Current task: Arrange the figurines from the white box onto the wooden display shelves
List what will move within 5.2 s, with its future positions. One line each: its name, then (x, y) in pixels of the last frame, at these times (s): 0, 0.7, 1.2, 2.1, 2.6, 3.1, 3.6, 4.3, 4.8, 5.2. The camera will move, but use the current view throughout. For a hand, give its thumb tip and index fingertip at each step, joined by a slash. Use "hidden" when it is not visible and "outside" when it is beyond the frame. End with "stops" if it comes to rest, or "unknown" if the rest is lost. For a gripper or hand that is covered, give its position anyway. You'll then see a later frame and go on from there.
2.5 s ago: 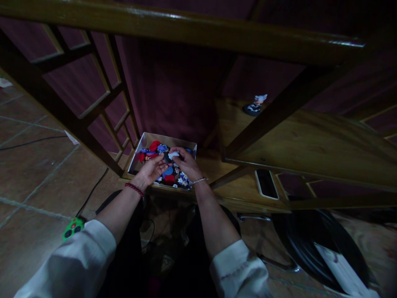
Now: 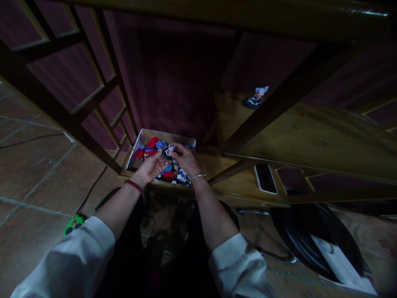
small white cat figurine on a dark base: (168, 152) (167, 154) (167, 154) (168, 156) (169, 155) (168, 157) (167, 158) (164, 159) stops
left hand: (162, 151)/(167, 153) (163, 154)/(167, 154) (161, 154)/(165, 154) (162, 155)/(168, 155) (164, 156)/(168, 156) stops
right hand: (170, 153)/(169, 146) (168, 156)/(166, 149) (169, 157)/(166, 149) (170, 157)/(168, 150) (170, 157)/(168, 150) (169, 159)/(165, 152) (168, 160)/(163, 155) (167, 160)/(160, 157) stops

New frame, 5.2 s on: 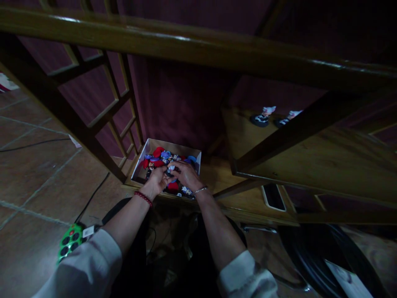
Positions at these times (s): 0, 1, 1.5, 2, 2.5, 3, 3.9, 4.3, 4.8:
small white cat figurine on a dark base: (170, 169) (173, 171) (184, 187) (197, 201) (225, 226) (192, 226) (237, 241) (312, 254) outside
left hand: (168, 170)/(170, 167) (171, 171)/(172, 168) (180, 188)/(180, 183) (195, 207)/(198, 197) (220, 236)/(227, 229) (187, 238)/(185, 224) (228, 239)/(239, 237) (294, 249)/(316, 248) outside
right hand: (171, 172)/(166, 168) (175, 175)/(170, 167) (185, 188)/(179, 179) (199, 207)/(192, 193) (223, 230)/(213, 214) (194, 229)/(186, 220) (240, 248)/(230, 229) (314, 262)/(309, 242) outside

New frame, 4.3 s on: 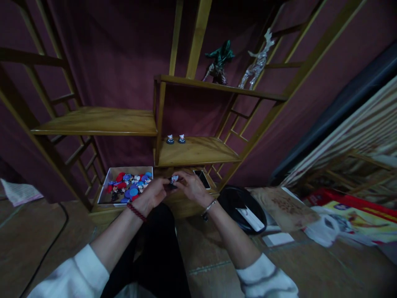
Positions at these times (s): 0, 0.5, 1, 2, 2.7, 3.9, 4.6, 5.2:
small white cat figurine on a dark base: (174, 180) (195, 156) (202, 148) (204, 137) (200, 137) stops
left hand: (171, 183)/(172, 177) (192, 161)/(194, 155) (199, 153)/(201, 147) (204, 148)/(208, 143) (203, 148)/(207, 145) (202, 147)/(201, 145) (201, 148)/(201, 144) (195, 149)/(191, 145)
right hand: (175, 183)/(172, 177) (195, 158)/(193, 154) (200, 150)/(199, 146) (203, 139)/(201, 136) (200, 139)/(198, 136) (199, 143)/(198, 137) stops

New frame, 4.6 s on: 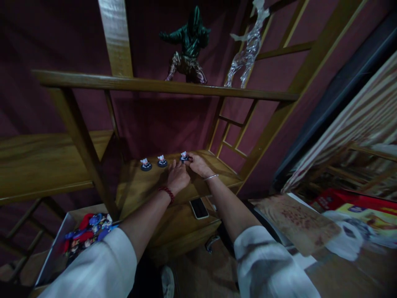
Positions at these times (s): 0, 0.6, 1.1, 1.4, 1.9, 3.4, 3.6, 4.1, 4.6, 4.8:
small white cat figurine on a dark base: (162, 161) (162, 161) (162, 162) (162, 161) (167, 160) stops
left hand: (185, 172)/(185, 165) (174, 178)/(171, 170) (173, 176)/(168, 164) (173, 175)/(169, 167) (174, 173)/(174, 167) (178, 172)/(178, 166) (179, 172)/(178, 167) (177, 176)/(174, 166) (157, 181)/(154, 173) (155, 179)/(152, 171)

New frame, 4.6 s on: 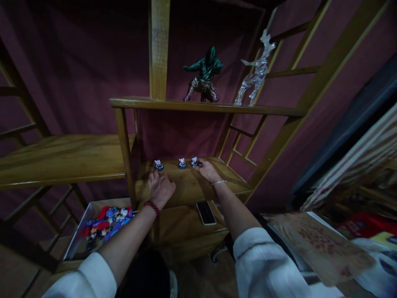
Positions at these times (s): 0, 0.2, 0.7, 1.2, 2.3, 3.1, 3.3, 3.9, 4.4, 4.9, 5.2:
small white cat figurine on a dark base: (158, 166) (158, 166) (159, 165) (163, 166) (166, 164) stops
left hand: (170, 181)/(167, 174) (168, 179)/(165, 173) (168, 176)/(167, 170) (170, 176)/(171, 171) (173, 174)/(173, 171) stops

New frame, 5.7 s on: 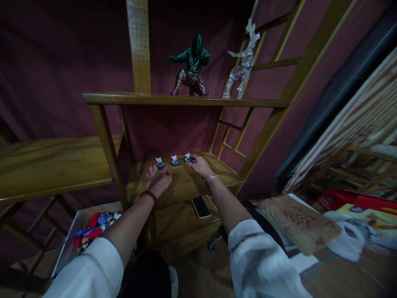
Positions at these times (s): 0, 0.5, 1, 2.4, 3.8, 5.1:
left hand: (169, 171)/(168, 167) (168, 179)/(164, 170) (164, 201)/(172, 199) unknown
right hand: (187, 163)/(187, 158) (192, 162)/(195, 156) (186, 193)/(184, 186) (112, 265)/(110, 256) (109, 243)/(111, 233) (118, 234)/(116, 228)

